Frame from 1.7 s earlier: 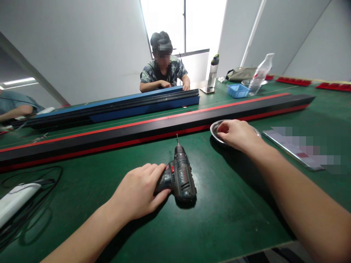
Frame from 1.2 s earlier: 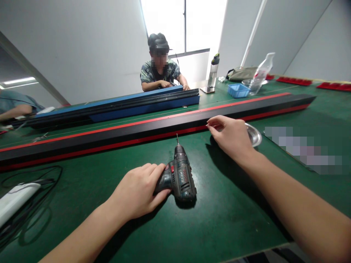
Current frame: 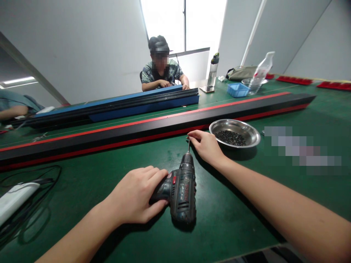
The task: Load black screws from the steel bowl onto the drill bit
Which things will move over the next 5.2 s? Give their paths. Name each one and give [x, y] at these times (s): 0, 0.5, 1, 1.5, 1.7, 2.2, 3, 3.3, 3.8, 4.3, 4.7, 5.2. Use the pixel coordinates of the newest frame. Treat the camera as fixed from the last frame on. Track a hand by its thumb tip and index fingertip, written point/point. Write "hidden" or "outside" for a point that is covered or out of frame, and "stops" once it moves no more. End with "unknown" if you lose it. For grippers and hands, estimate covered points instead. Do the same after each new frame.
black cordless drill: [182, 191] [182, 192] [182, 192] [183, 189] [182, 184] [179, 175] [179, 174] [179, 174] [182, 182] [183, 185] stops
small black screw: [188, 137] [189, 137] [189, 138] [188, 139] [182, 138] [174, 135] [174, 135] hidden hidden hidden hidden hidden
left hand: [164, 200]/[168, 179] [164, 199]/[169, 179] [164, 199]/[169, 179] [165, 199]/[169, 179] [167, 194]/[168, 175] [165, 183]/[164, 169] [165, 184]/[164, 169] [166, 184]/[164, 169] [165, 191]/[166, 173] [167, 193]/[168, 174] unknown
right hand: [190, 138]/[186, 136] [191, 140]/[186, 136] [192, 141]/[186, 135] [193, 141]/[187, 138] [192, 140]/[187, 136] [190, 141]/[186, 138] [187, 144]/[183, 139] [205, 128]/[203, 128] [226, 125]/[226, 131] [217, 132]/[219, 138] [218, 132]/[217, 134] [222, 134]/[215, 130]

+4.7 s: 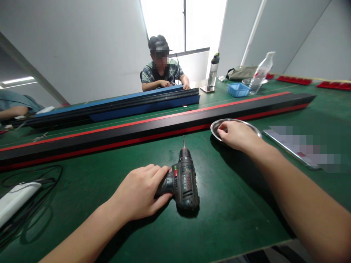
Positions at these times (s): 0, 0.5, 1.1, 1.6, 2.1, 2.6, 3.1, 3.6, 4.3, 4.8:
black cordless drill: [184, 183] [185, 184] [184, 185] [185, 190] [184, 190] [184, 189] [184, 190] [184, 190] [182, 172] [182, 173]
small black screw: hidden [218, 132] [205, 126] [192, 134] [189, 135] [189, 136] [190, 137] [190, 137] [175, 134] [175, 134]
right hand: [219, 131]/[218, 133] [223, 134]/[216, 130] [208, 128]/[204, 124] [195, 136]/[191, 134] [190, 136]/[189, 130] [190, 137]/[188, 133] [192, 135]/[189, 133] [191, 133]/[188, 139] [188, 137]/[187, 132] [188, 138]/[187, 133]

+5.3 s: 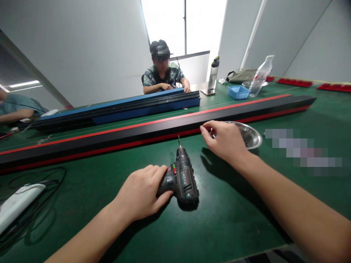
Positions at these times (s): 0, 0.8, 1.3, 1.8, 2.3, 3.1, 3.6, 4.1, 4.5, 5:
black cordless drill: [183, 180] [183, 181] [183, 181] [183, 181] [183, 181] [186, 190] stops
small black screw: hidden hidden hidden [216, 134] [216, 130] [205, 126] [188, 135] [189, 137] stops
left hand: [169, 189]/[169, 173] [168, 191]/[168, 174] [168, 190]/[168, 174] [168, 190]/[169, 174] [168, 191]/[169, 174] [169, 197]/[172, 178] stops
right hand: [203, 129]/[202, 131] [217, 131]/[217, 140] [218, 135]/[217, 137] [218, 136]/[216, 133] [218, 131]/[217, 131] [208, 128]/[204, 126] [190, 136]/[186, 132] [191, 138]/[187, 134] [190, 138]/[187, 136] [191, 133]/[187, 136]

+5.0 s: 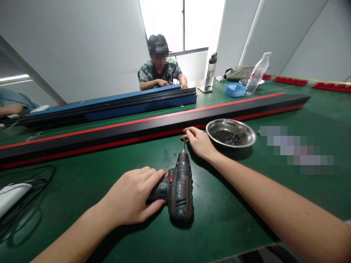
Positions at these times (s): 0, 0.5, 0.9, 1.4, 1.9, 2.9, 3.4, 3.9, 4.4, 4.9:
black cordless drill: [179, 190] [178, 187] [175, 173] [174, 173] [174, 174] [175, 179] stops
small black screw: [184, 137] [182, 136] [169, 134] [169, 134] [169, 135] hidden hidden hidden hidden hidden
left hand: [161, 197]/[166, 176] [161, 196]/[164, 176] [161, 184]/[160, 168] [162, 183]/[159, 170] [161, 183]/[160, 169] [159, 189]/[160, 172] stops
right hand: [186, 131]/[182, 133] [184, 132]/[181, 138] [182, 135]/[180, 136] [181, 137]/[179, 137] [181, 139]/[179, 138] [208, 130]/[218, 138] [208, 131]/[215, 140] [214, 131]/[213, 131] [208, 131]/[215, 141] [208, 131]/[216, 140]

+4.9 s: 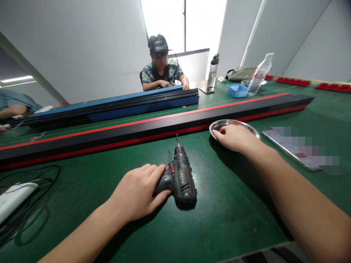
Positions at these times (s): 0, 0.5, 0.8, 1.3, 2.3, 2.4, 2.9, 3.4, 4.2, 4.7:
black cordless drill: [182, 179] [181, 179] [181, 179] [181, 179] [181, 179] [181, 179] [181, 179] [181, 179] [183, 187] [183, 187]
small black screw: hidden hidden hidden hidden hidden hidden hidden [216, 131] [188, 135] [187, 136]
right hand: [212, 131]/[220, 141] [212, 131]/[219, 140] [212, 131]/[219, 140] [214, 133]/[216, 133] [214, 134]/[216, 138] [216, 135]/[216, 134] [221, 137]/[215, 132] [218, 133]/[216, 131] [190, 138]/[187, 135] [190, 139]/[186, 137]

